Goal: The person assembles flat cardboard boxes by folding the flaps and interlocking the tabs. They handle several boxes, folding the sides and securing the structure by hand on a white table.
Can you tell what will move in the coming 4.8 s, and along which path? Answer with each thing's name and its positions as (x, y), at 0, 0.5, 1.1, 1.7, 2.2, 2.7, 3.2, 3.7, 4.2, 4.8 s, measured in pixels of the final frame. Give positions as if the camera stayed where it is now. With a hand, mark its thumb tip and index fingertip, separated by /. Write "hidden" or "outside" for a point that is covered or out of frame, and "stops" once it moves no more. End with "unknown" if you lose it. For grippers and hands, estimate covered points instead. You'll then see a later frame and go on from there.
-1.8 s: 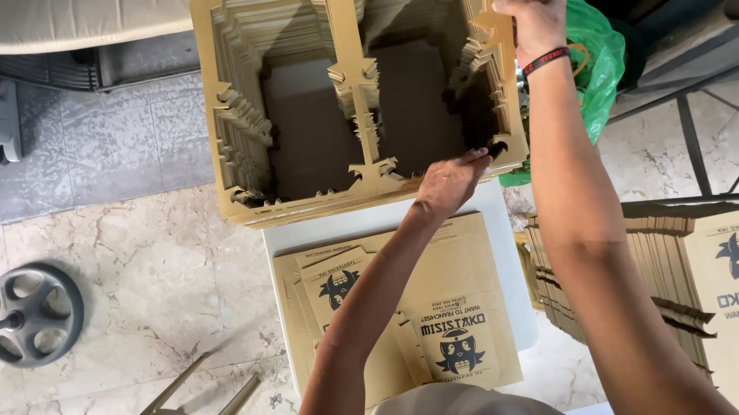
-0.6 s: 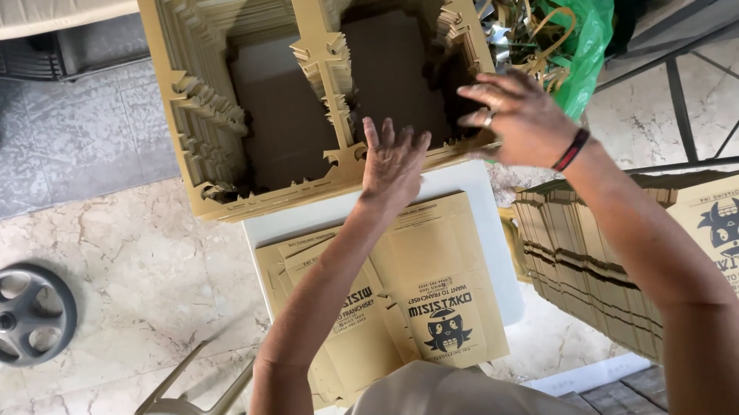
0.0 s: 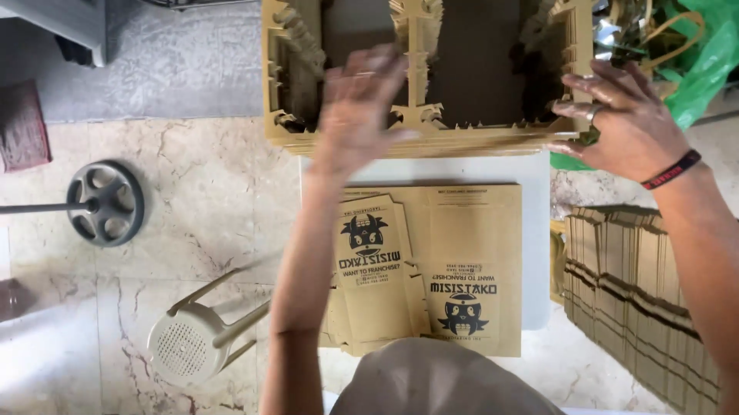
stack of cardboard cutout frames: (421, 35) (427, 30) (426, 33) (433, 19) (427, 30) (421, 33) (363, 92) stops
bunch of die-cut cardboard box blanks: (374, 272) (374, 272) (374, 272) (374, 272) (374, 272) (374, 272) (379, 275) (397, 295) (492, 300) outside
left hand: (421, 135)/(416, 66) (300, 159)/(306, 106) (297, 159)/(290, 108) (283, 125)/(283, 115) (295, 125)/(272, 70) (287, 122)/(270, 74) (350, 276)/(314, 261) (357, 323)/(357, 295) (444, 319)/(439, 284) outside/(735, 384)
right hand: (554, 152)/(558, 112) (538, 142)/(548, 123) (536, 147)/(550, 126) (575, 97)/(592, 81) (592, 94)/(584, 87) (584, 107)/(582, 86) (472, 284)/(473, 270) (453, 322)/(457, 313) (595, 335)/(587, 312) outside

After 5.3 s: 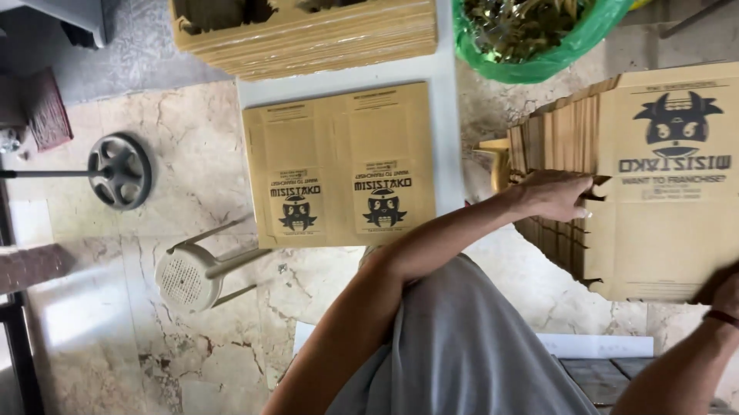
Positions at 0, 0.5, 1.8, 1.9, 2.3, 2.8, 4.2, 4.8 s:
bunch of die-cut cardboard box blanks: (676, 184) hidden (597, 211) stops
cardboard sheets with two printed logos: (339, 167) (342, 172) (324, 165) (325, 167) (321, 167) (319, 168) (333, 184) (335, 178)
left hand: (585, 211)/(589, 190) (269, 204)/(255, 199) (272, 219)/(263, 201) (272, 220)/(263, 202) (270, 219)/(262, 201) (268, 218)/(261, 200) (263, 250)/(255, 240) (396, 250)/(416, 214)
right hand: outside/(730, 246) (455, 222)/(472, 218) (430, 225)/(438, 221) (433, 224)/(443, 218) (433, 228)/(446, 213) (431, 222)/(445, 205) (418, 248)/(425, 251) (397, 249)/(394, 264)

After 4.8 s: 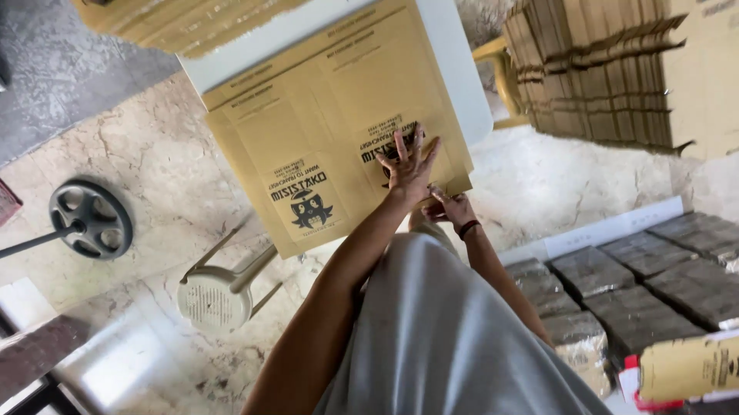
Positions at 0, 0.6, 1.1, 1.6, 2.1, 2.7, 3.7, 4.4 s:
cardboard sheets with two printed logos: (335, 133) (341, 141) (340, 133) (333, 134) (322, 129) (323, 134) (325, 128) (321, 139)
left hand: (426, 189)/(436, 141) (429, 190)/(441, 146) (418, 178)/(437, 145) (429, 145)/(419, 98) (409, 147)/(416, 91) (428, 100)/(384, 61) (411, 129)/(386, 72) (389, 125)/(407, 104)
right hand: (428, 187)/(429, 204) (440, 188)/(441, 201) (436, 185)/(434, 197) (434, 136)/(437, 156) (422, 116)/(417, 135) (419, 124)/(415, 144) (428, 97)/(420, 129) (398, 75)/(411, 104)

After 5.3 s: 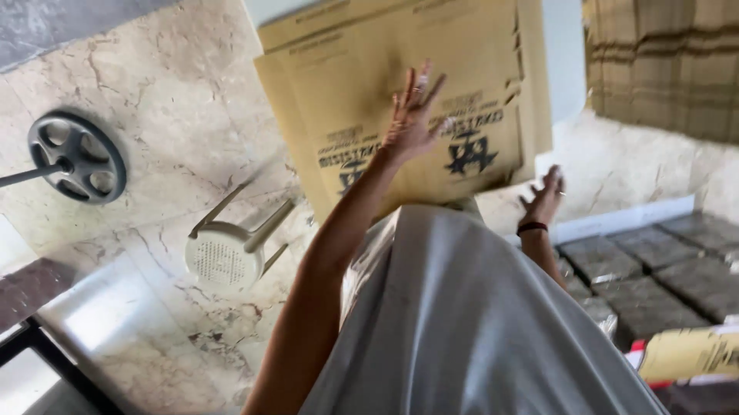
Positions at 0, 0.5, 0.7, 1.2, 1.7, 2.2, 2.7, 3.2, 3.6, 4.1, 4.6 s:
cardboard sheets with two printed logos: (398, 98) (397, 118) (403, 120) (400, 125) (403, 129) (394, 119) (405, 103) (398, 98) (379, 106) (391, 104) (394, 107)
left hand: (451, 122)/(447, 77) (393, 197)/(384, 139) (385, 187)/(387, 133) (399, 190)/(386, 130) (374, 193)/(378, 133) (367, 179)/(353, 130) (314, 179)/(331, 184) (290, 166)/(315, 176) (276, 159)/(313, 171) (298, 148)/(320, 161) (305, 143)/(318, 158)
right hand: (549, 165)/(554, 173) (390, 207)/(395, 211) (393, 204)/(402, 212) (391, 199)/(395, 207) (350, 212)/(353, 218) (338, 207)/(333, 215) (342, 194)/(356, 204) (341, 173)/(360, 178) (301, 155)/(335, 156) (297, 153)/(325, 165) (301, 136)/(337, 154)

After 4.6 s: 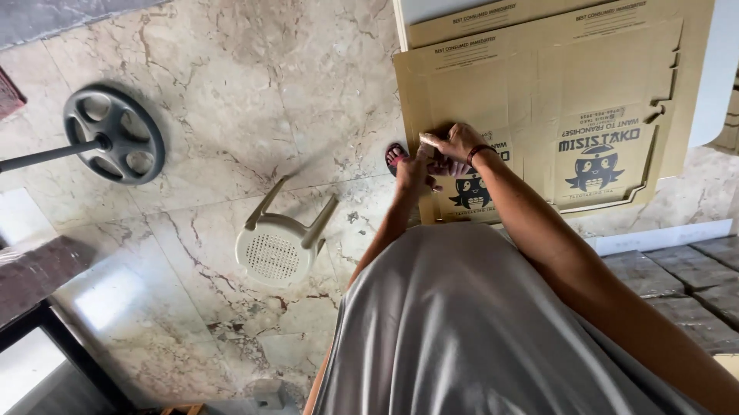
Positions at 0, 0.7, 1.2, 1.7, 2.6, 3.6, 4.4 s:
cardboard sheets with two printed logos: (537, 118) (551, 109) (550, 116) (539, 121) (534, 144) (535, 126) (530, 109)
left hand: (428, 146)/(433, 162) (416, 135)/(436, 150) (450, 141)/(458, 160) (426, 160)/(431, 165) (454, 223)/(455, 215) (507, 144)/(479, 91) (486, 144)/(472, 88)
right hand: (423, 139)/(456, 159) (422, 141)/(440, 164) (412, 125)/(414, 125) (486, 137)/(487, 136) (541, 156)/(543, 170) (520, 157)/(507, 171) (548, 152)/(533, 174)

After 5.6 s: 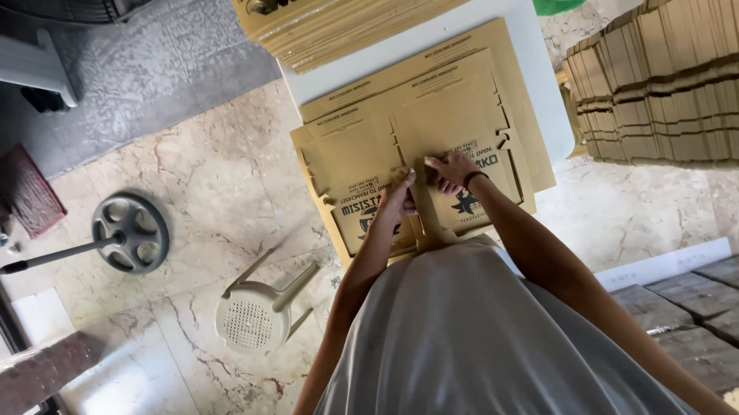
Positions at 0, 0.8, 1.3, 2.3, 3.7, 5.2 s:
cardboard sheets with two printed logos: (410, 161) (418, 153) (415, 176) (411, 151) (416, 167) (457, 185)
left hand: (415, 170)/(410, 186) (421, 158)/(432, 173) (413, 169)/(419, 166) (406, 153)/(420, 163) (315, 147)/(306, 152) (383, 264)/(369, 261)
right hand: (420, 166)/(437, 184) (429, 166)/(445, 178) (419, 158)/(441, 166) (416, 154)/(430, 165) (441, 225)/(456, 241) (553, 230)/(550, 223)

